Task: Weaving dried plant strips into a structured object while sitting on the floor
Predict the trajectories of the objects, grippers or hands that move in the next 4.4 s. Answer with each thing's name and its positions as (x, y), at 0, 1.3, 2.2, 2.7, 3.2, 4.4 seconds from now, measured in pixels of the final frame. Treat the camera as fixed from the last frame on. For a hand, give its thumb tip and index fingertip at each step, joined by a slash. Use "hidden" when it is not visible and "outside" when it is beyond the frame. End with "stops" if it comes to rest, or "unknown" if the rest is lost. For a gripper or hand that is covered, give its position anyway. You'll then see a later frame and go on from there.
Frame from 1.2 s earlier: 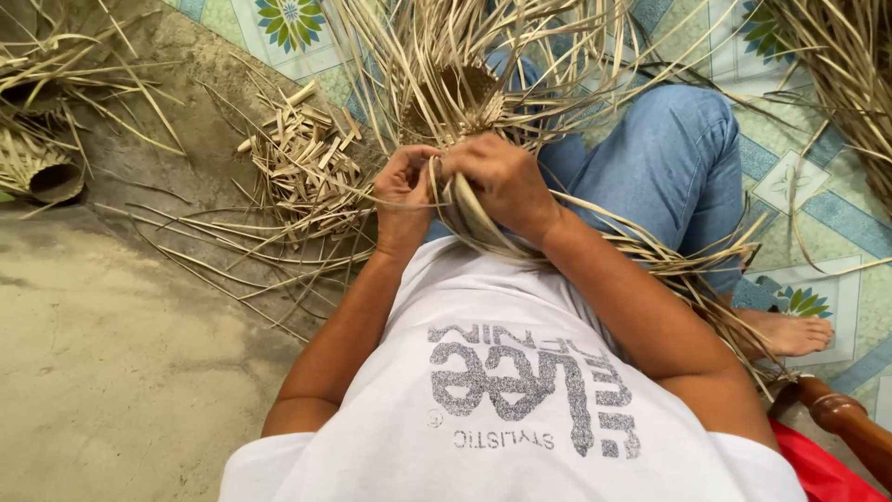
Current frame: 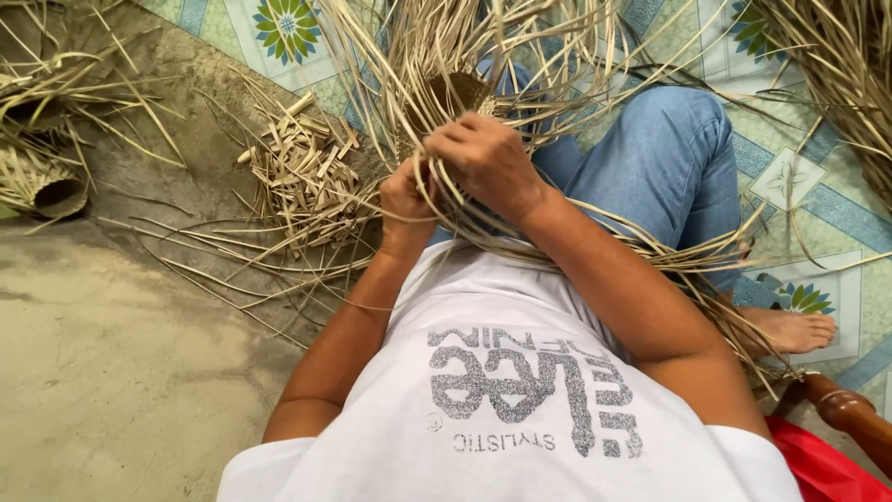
left hand: (440, 167)/(439, 169) (450, 161)/(445, 162) (446, 153)/(437, 153) (454, 149)/(446, 146) (460, 149)/(449, 149) (441, 140)/(444, 147)
right hand: (433, 149)/(425, 150) (434, 133)/(435, 135) (416, 192)/(437, 164) (490, 79)/(480, 41) (854, 188)/(819, 178) (475, 180)/(477, 181)

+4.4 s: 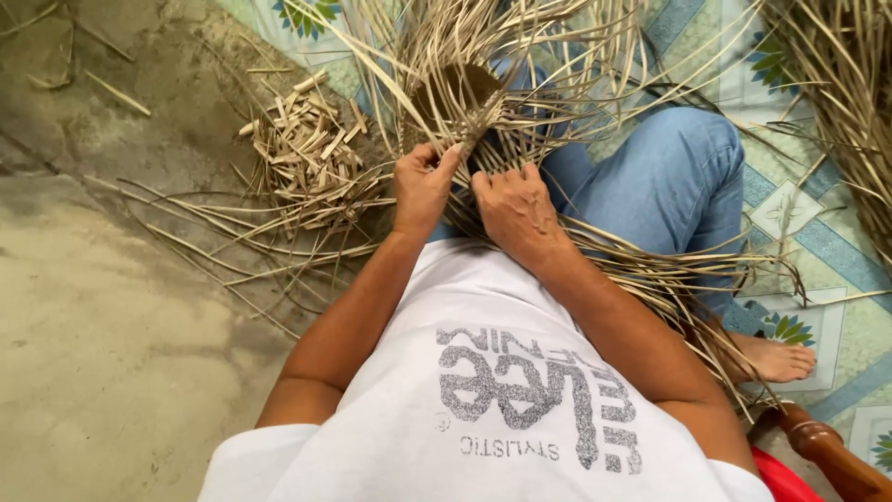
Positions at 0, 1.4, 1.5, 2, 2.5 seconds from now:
left hand: (458, 148)/(460, 155) (462, 142)/(440, 124) (432, 142)/(418, 125) (440, 153)/(431, 161) (436, 172)/(441, 169)
right hand: (487, 189)/(489, 190) (325, 302)/(310, 308) (326, 248)/(333, 239) (462, 181)/(479, 156) (436, 184)/(468, 90)

